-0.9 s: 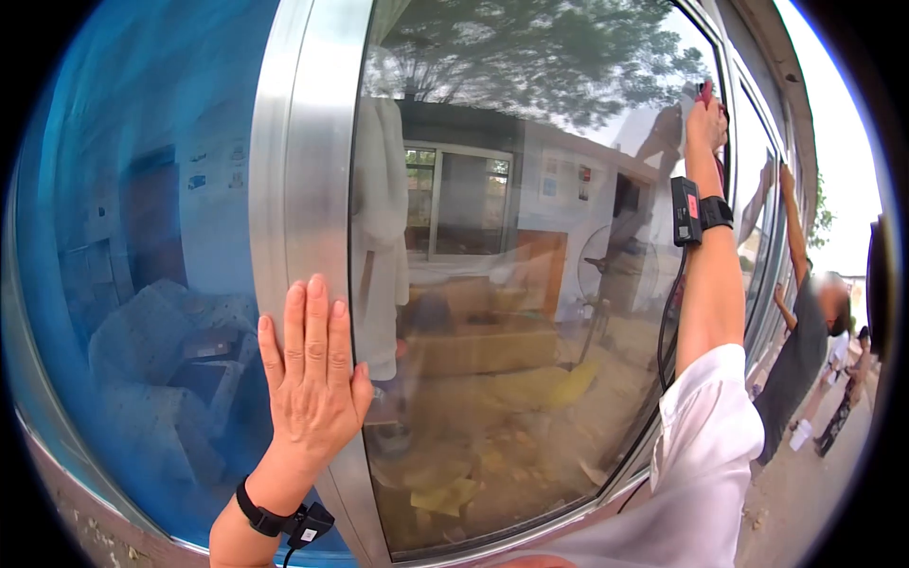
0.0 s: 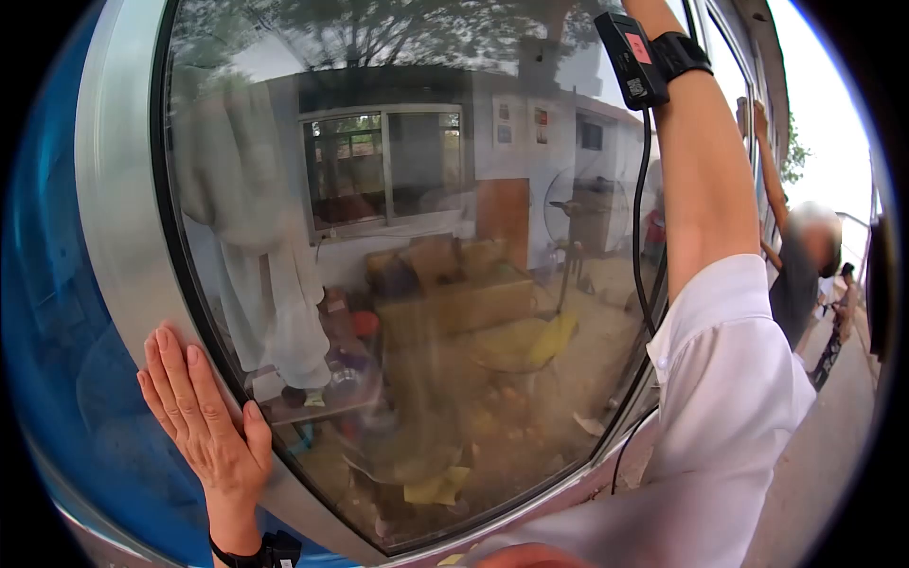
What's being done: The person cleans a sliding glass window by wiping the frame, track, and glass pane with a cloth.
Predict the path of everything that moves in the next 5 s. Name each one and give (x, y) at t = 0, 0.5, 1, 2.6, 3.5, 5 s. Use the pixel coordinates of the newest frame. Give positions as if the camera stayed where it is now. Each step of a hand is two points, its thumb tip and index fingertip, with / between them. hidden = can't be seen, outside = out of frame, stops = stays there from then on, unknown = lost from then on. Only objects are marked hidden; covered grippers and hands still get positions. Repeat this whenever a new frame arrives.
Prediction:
pink cleaning cloth with black trim: (686, 31) (690, 39) (498, 93) (398, 494) (630, 386) (636, 395)

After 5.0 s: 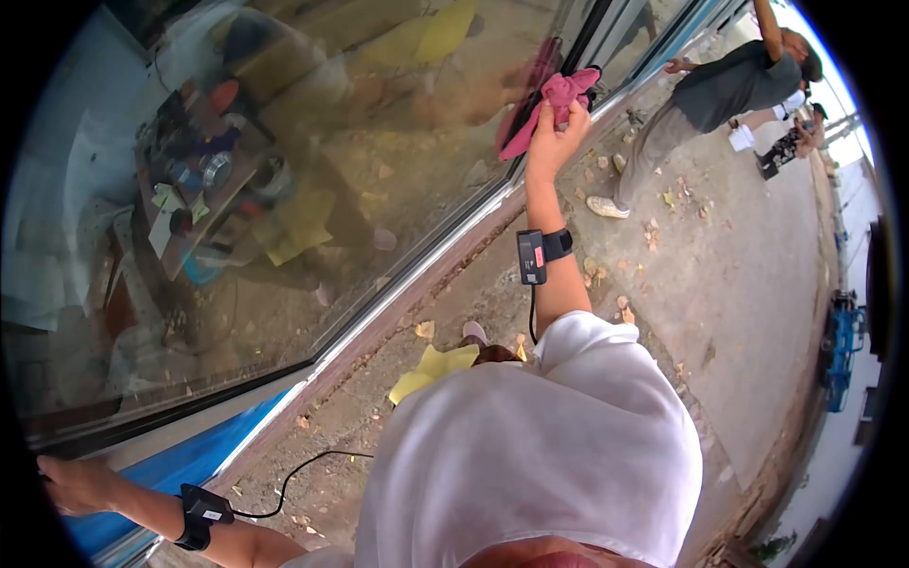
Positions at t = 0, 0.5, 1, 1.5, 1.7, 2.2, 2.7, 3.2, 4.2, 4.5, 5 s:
pink cleaning cloth with black trim: (557, 99) (421, 251) (369, 275) (549, 161) (518, 235) (615, 325) (589, 269) (639, 228) (645, 145) (643, 153) (642, 169)
right hand: (545, 101)/(565, 95) (436, 238)/(439, 239) (368, 271)/(346, 287) (536, 156)/(529, 148) (511, 229)/(504, 221) (615, 329)/(620, 309) (585, 288)/(588, 261) (665, 239)/(658, 232) (651, 123)/(645, 122) (634, 104)/(630, 104) (624, 98)/(622, 94)

